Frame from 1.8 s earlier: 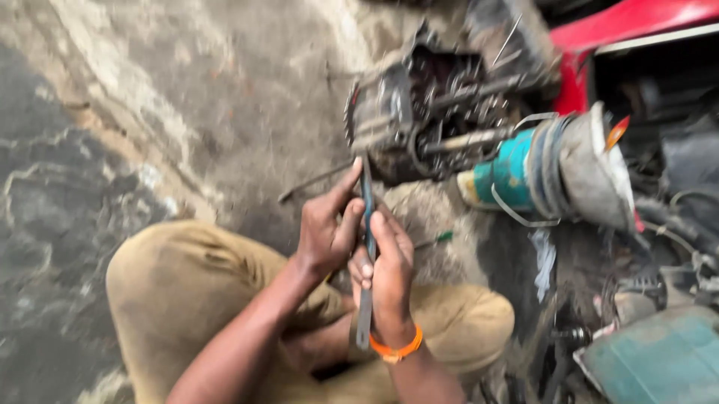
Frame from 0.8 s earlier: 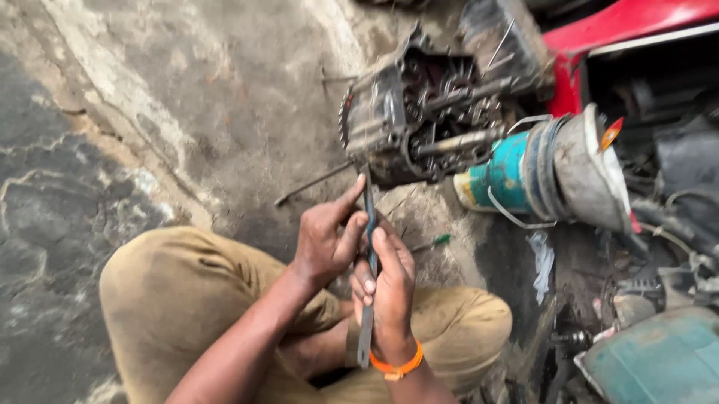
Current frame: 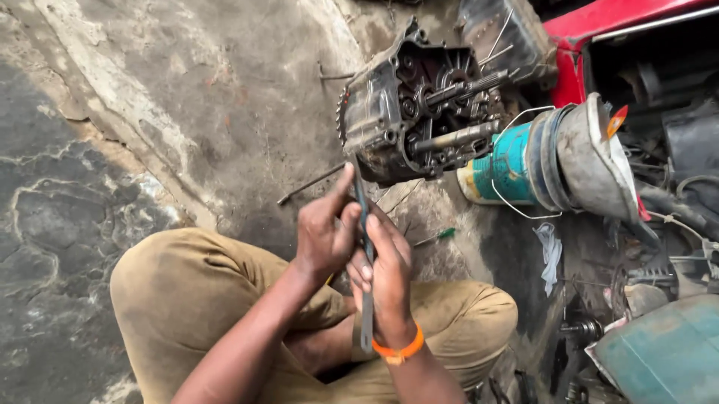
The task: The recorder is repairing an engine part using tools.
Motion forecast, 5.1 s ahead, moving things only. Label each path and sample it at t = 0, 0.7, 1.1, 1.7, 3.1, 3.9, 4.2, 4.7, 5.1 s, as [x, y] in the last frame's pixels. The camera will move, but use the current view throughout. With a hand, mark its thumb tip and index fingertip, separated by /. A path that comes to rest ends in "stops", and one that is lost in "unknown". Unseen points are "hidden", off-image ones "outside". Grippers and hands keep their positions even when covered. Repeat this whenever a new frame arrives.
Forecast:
blue-grey hacksaw blade: [367, 249] [370, 247] [368, 256] [352, 239] [376, 253] [415, 243] [422, 257] [447, 230] [430, 244]
left hand: [361, 208]/[351, 167] [364, 204]/[356, 161] [366, 210]/[358, 171] [346, 192]/[337, 156] [366, 220]/[354, 176] [347, 195]/[352, 196] [337, 187]/[347, 181] [333, 185]/[350, 185] [333, 187]/[351, 188]
right hand: [376, 220]/[357, 209] [382, 215]/[360, 212] [380, 219]/[356, 210] [364, 209]/[348, 217] [382, 226]/[364, 219] [373, 217]/[370, 197] [375, 191]/[389, 183] [384, 176]/[390, 170] [381, 182]/[387, 181]

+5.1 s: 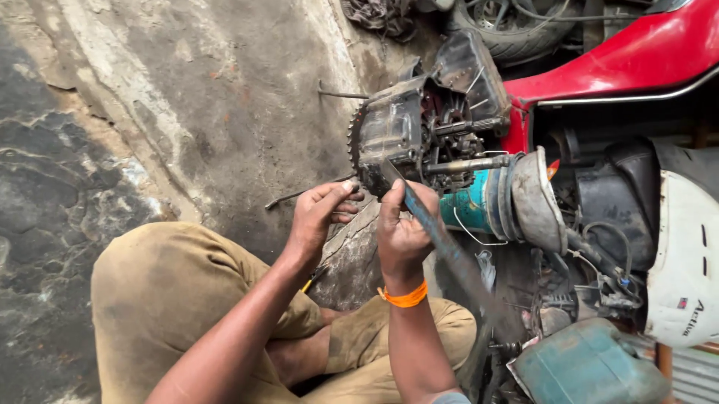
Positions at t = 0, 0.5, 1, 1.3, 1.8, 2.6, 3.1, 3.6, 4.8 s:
blue-grey hacksaw blade: [445, 246] [400, 226] [444, 259] [419, 252] [427, 251] [442, 264] [437, 254] [455, 250] [463, 237]
left hand: [344, 185]/[357, 188] [345, 183]/[359, 187] [344, 184]/[356, 186] [355, 191]/[353, 178] [359, 194]/[337, 157] [360, 192]/[347, 164] [363, 190]/[354, 173] [355, 187]/[349, 172] [360, 184]/[353, 171]
right hand: [400, 184]/[407, 184] [373, 179]/[378, 174] [420, 204]/[423, 200] [404, 196]/[408, 192] [409, 196]/[413, 189] [412, 198]/[418, 189] [408, 203]/[414, 189] [424, 208]/[421, 189] [418, 183]/[420, 174]

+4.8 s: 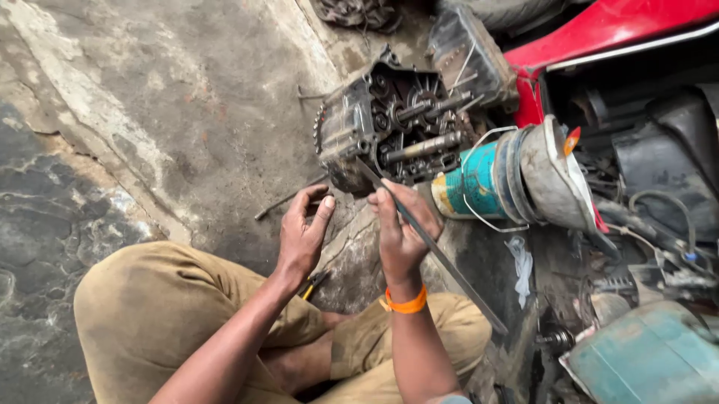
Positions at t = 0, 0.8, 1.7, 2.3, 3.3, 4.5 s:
blue-grey hacksaw blade: [429, 244] [425, 222] [428, 245] [427, 241] [431, 242] [435, 237]
right hand: [377, 194]/[378, 184] [397, 201]/[397, 190] [371, 206]/[381, 193] [371, 204]/[381, 190] [370, 207]/[377, 197] [371, 203]/[380, 191]

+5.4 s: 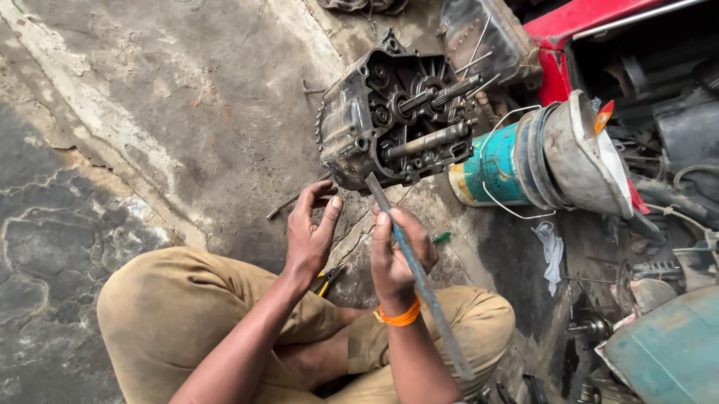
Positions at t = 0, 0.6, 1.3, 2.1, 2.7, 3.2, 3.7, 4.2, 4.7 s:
blue-grey hacksaw blade: [417, 273] [405, 276] [403, 273] [380, 264] [409, 264] [409, 257] [409, 270] [404, 261] [394, 270]
right hand: [381, 212]/[393, 207] [374, 216]/[382, 216] [366, 214]/[375, 213] [358, 215]/[364, 214] [377, 206]/[387, 207] [381, 211]/[391, 207] [377, 213]/[387, 213] [380, 207]/[391, 205] [379, 203]/[386, 203]

